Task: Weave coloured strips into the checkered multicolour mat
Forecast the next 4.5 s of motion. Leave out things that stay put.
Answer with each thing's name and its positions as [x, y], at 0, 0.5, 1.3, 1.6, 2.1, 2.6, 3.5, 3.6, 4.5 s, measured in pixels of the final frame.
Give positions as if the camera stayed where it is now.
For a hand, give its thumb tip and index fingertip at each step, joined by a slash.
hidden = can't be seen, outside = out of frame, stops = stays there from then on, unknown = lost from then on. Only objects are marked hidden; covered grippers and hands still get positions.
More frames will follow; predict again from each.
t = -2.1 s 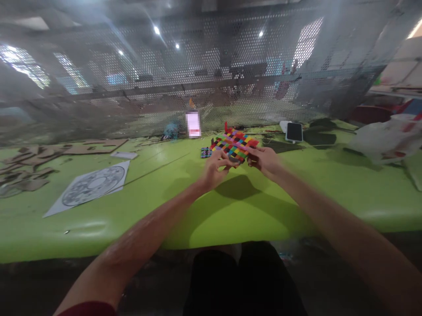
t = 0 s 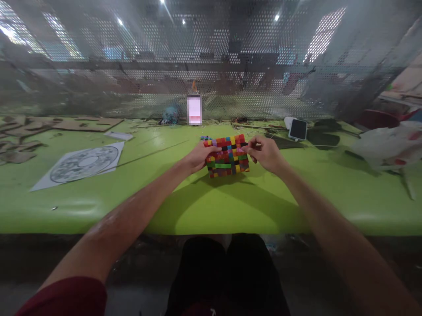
left hand: [224, 149]/[225, 144] [227, 150]/[227, 145] [227, 147]/[224, 151] [228, 146]/[227, 147] [226, 146]/[226, 146] [226, 152]/[226, 144] [229, 157]/[227, 142] stops
right hand: [237, 149]/[250, 151] [237, 147]/[250, 151] [235, 148]/[249, 153] [235, 148]/[249, 154] [235, 149]/[248, 154] [233, 152]/[246, 157] [234, 153]/[242, 157] stops

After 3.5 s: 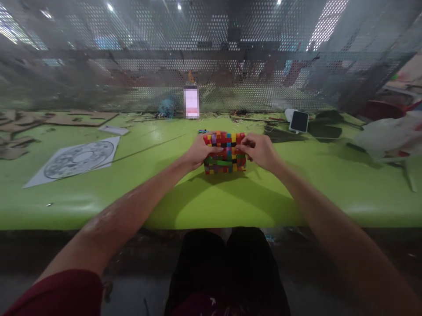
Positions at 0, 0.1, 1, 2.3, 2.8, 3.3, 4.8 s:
checkered multicolour woven mat: [225, 153] [225, 153] [223, 152] [224, 147] [228, 150] [239, 146] [229, 145]
left hand: [228, 150]/[226, 135] [228, 150]/[225, 135] [226, 150]/[224, 140] [227, 142]/[222, 138] [229, 144]/[226, 138] [234, 149]/[235, 142] [230, 146]/[230, 140]
right hand: [233, 146]/[242, 150] [235, 146]/[240, 150] [233, 146]/[239, 149] [240, 135]/[245, 144] [237, 139]/[238, 144] [247, 134]/[250, 138] [236, 142]/[242, 143]

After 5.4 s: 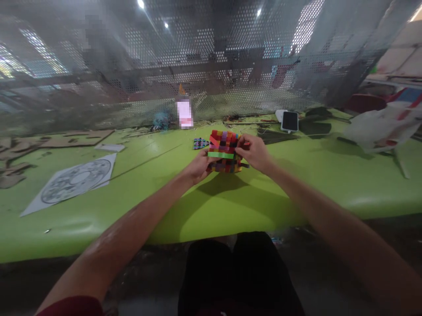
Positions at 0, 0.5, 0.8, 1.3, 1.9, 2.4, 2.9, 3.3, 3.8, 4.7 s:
left hand: [226, 155]/[224, 150] [227, 155]/[224, 151] [229, 156]/[226, 153] [219, 149]/[216, 144] [230, 151]/[227, 149] [222, 147]/[219, 145] [225, 148]/[221, 145] [224, 146]/[218, 145] [224, 148]/[219, 144] [229, 150]/[225, 148]
right hand: [235, 150]/[239, 150] [236, 151]/[237, 150] [235, 152]/[236, 151] [241, 136]/[249, 136] [232, 149]/[234, 144] [237, 146]/[235, 145] [237, 143]/[238, 139] [234, 142]/[235, 138] [235, 142]/[234, 141] [234, 145]/[234, 141]

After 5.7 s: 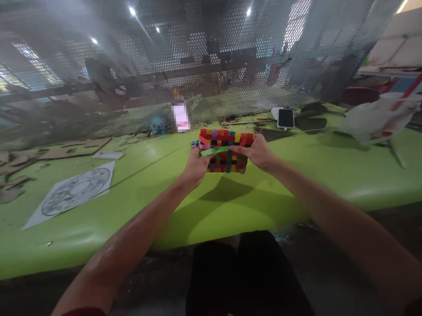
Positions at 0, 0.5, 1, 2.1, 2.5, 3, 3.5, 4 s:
checkered multicolour woven mat: [226, 151] [226, 153] [237, 147] [207, 139] [219, 138] [215, 135] [213, 136] [215, 131]
left hand: [224, 147]/[219, 147] [228, 151]/[222, 151] [224, 160]/[226, 146] [209, 144]/[204, 141] [226, 158]/[220, 147] [227, 155]/[224, 154] [227, 154]/[224, 150] [222, 147]/[220, 150]

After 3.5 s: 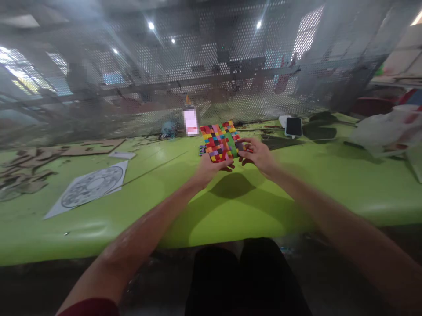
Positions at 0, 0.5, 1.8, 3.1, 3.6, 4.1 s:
checkered multicolour woven mat: [221, 142] [223, 137] [223, 143] [224, 166] [222, 163] [226, 167]
left hand: [234, 160]/[231, 156] [229, 153]/[227, 156] [222, 147]/[220, 147] [224, 165]/[223, 158] [221, 155]/[219, 152] [221, 158]/[222, 154]
right hand: [237, 153]/[238, 142] [236, 154]/[238, 143] [229, 164]/[235, 153] [245, 157]/[241, 160] [244, 153]/[241, 150] [237, 158]/[233, 155]

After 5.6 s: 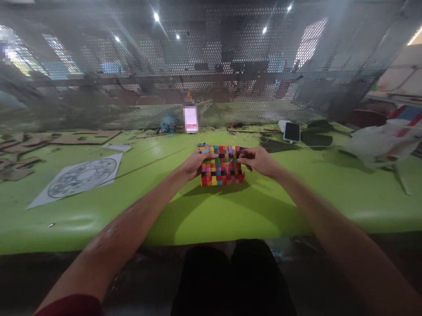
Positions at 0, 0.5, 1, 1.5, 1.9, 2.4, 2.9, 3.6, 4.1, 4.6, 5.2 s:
left hand: [220, 156]/[218, 152] [222, 159]/[220, 153] [221, 156]/[219, 147] [221, 157]/[219, 149] [219, 156]/[217, 149] [222, 157]/[219, 152] [219, 155]/[216, 147] [225, 160]/[222, 148] [224, 160]/[220, 148] [221, 162]/[222, 151] [223, 164]/[221, 150]
right hand: [235, 161]/[240, 164] [234, 163]/[237, 167] [236, 158]/[238, 160] [233, 159]/[235, 161] [232, 156]/[238, 157] [231, 161]/[233, 158] [232, 157]/[236, 154] [232, 157]/[235, 155] [230, 155]/[235, 155] [229, 160]/[234, 160] [229, 161]/[235, 159]

